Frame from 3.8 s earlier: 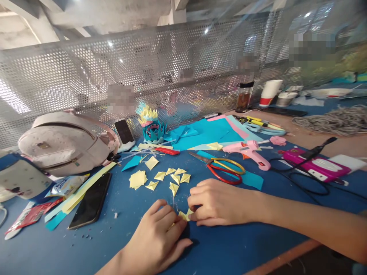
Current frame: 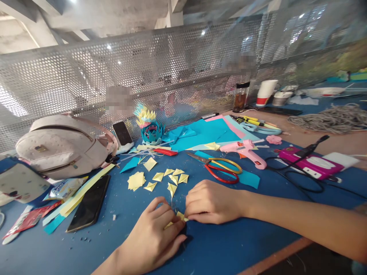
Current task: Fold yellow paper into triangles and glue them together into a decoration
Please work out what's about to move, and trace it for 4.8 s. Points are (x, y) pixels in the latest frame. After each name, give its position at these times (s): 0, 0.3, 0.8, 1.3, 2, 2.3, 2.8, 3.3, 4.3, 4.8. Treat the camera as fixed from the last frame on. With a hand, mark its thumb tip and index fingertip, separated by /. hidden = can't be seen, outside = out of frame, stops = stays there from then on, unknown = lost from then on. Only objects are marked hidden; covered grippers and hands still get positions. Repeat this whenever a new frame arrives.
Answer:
left hand: (185, 232)/(190, 225) (186, 236)/(191, 223) (185, 235)/(189, 226) (187, 238)/(189, 224) (186, 238)/(189, 226) (188, 240)/(191, 224) (187, 238)/(189, 226) (187, 236)/(188, 227) (185, 232)/(191, 223) (181, 220)/(183, 213)

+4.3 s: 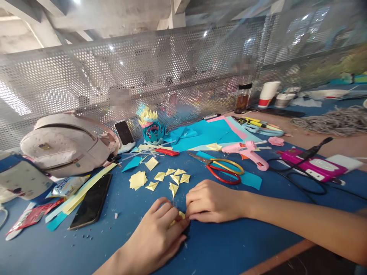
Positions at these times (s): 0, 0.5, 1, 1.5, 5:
chain of yellow paper triangles: (179, 218) (180, 217) (184, 209) (185, 208) (174, 223)
left hand: (186, 232)/(192, 223) (183, 220)/(184, 213) (176, 209)/(180, 212) (177, 210)/(182, 213) (144, 209)/(151, 200)
right hand: (190, 220)/(190, 219) (188, 220)/(191, 213) (184, 215)/(183, 210) (182, 212)/(186, 209) (182, 208)/(186, 210)

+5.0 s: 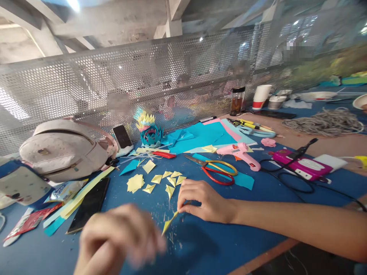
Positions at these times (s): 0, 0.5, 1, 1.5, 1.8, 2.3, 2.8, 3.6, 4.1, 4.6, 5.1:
chain of yellow paper triangles: (169, 223) (170, 236) (169, 213) (169, 222) (169, 221) (169, 225) (166, 215) (164, 214) (164, 212) (155, 200) (156, 199)
left hand: (139, 210)/(146, 201) (182, 215)/(182, 205) (176, 213)/(173, 213) (180, 218)/(175, 227) (180, 219)/(175, 227) (181, 220)/(171, 232) (176, 213)/(171, 222) (175, 210)/(180, 211) (173, 207)/(177, 211) (161, 195)/(160, 199) (161, 194)/(160, 199)
right hand: (177, 209)/(181, 210) (184, 219)/(180, 219) (176, 214)/(179, 210) (176, 219)/(184, 220) (178, 220)/(187, 222) (179, 221)/(185, 223) (179, 210)/(178, 207) stops

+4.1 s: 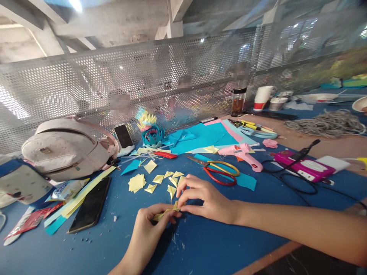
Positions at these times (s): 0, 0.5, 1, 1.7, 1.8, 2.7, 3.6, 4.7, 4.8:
chain of yellow paper triangles: (166, 212) (157, 200) (158, 199) (155, 195) stops
pink hot glue gun: (241, 153) (241, 153) (242, 151) (194, 172) (195, 174) (196, 171) (197, 171) (199, 167) (200, 156)
left hand: (176, 207)/(180, 211) (164, 195)/(162, 199) (163, 194)/(162, 199) (157, 193)/(159, 197) stops

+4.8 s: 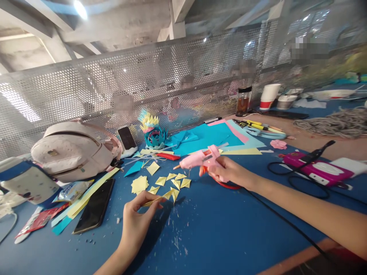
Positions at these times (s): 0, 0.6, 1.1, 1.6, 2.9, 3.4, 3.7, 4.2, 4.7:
chain of yellow paper triangles: (159, 199) (160, 200) (158, 198) (157, 199) (164, 203) (163, 202) (163, 201) (164, 208) (164, 208)
pink hot glue gun: (202, 159) (246, 154) (248, 156) stops
folded yellow paper triangle: (186, 183) (186, 183) (186, 183) (184, 187) (179, 203) (179, 203) (179, 203) (179, 209) (178, 211)
left hand: (160, 196)/(162, 202) (162, 199)/(162, 202) (161, 196)/(161, 200) (161, 196)/(160, 201) (170, 199)/(165, 209) (169, 198)/(164, 208) (169, 199)/(164, 206) (173, 207)/(170, 208) (173, 203)/(169, 211)
right hand: (207, 166)/(205, 175) (241, 157)/(252, 168) (254, 175)/(253, 174) (186, 186)/(188, 185) (180, 199)/(182, 200) (178, 201)/(181, 200) (178, 201)/(181, 200) (179, 206)/(179, 205) (178, 208)/(179, 208)

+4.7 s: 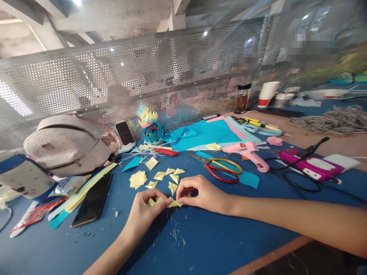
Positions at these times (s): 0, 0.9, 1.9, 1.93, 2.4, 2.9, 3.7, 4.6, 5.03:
chain of yellow paper triangles: (163, 202) (162, 201) (161, 203) (161, 203) (162, 204) (161, 196) (162, 204) (178, 222) (182, 215)
folded yellow paper triangle: (177, 204) (176, 204) (176, 206) (176, 206) (178, 210) (179, 202) (177, 203) (184, 207) (184, 207)
left hand: (172, 197)/(167, 205) (171, 197)/(167, 204) (171, 201)/(168, 207) (171, 201)/(168, 207) (172, 204)/(169, 207) (171, 197)/(166, 194) (173, 202)/(171, 206) (172, 222)/(186, 216) (179, 231)/(187, 219)
right hand: (176, 201)/(178, 202) (175, 202)/(176, 203) (175, 203)/(174, 202) (175, 204)/(174, 203) (176, 208)/(177, 209) (175, 198)/(178, 200) (179, 200)/(181, 203) (190, 214)/(196, 209) (184, 206)/(190, 205)

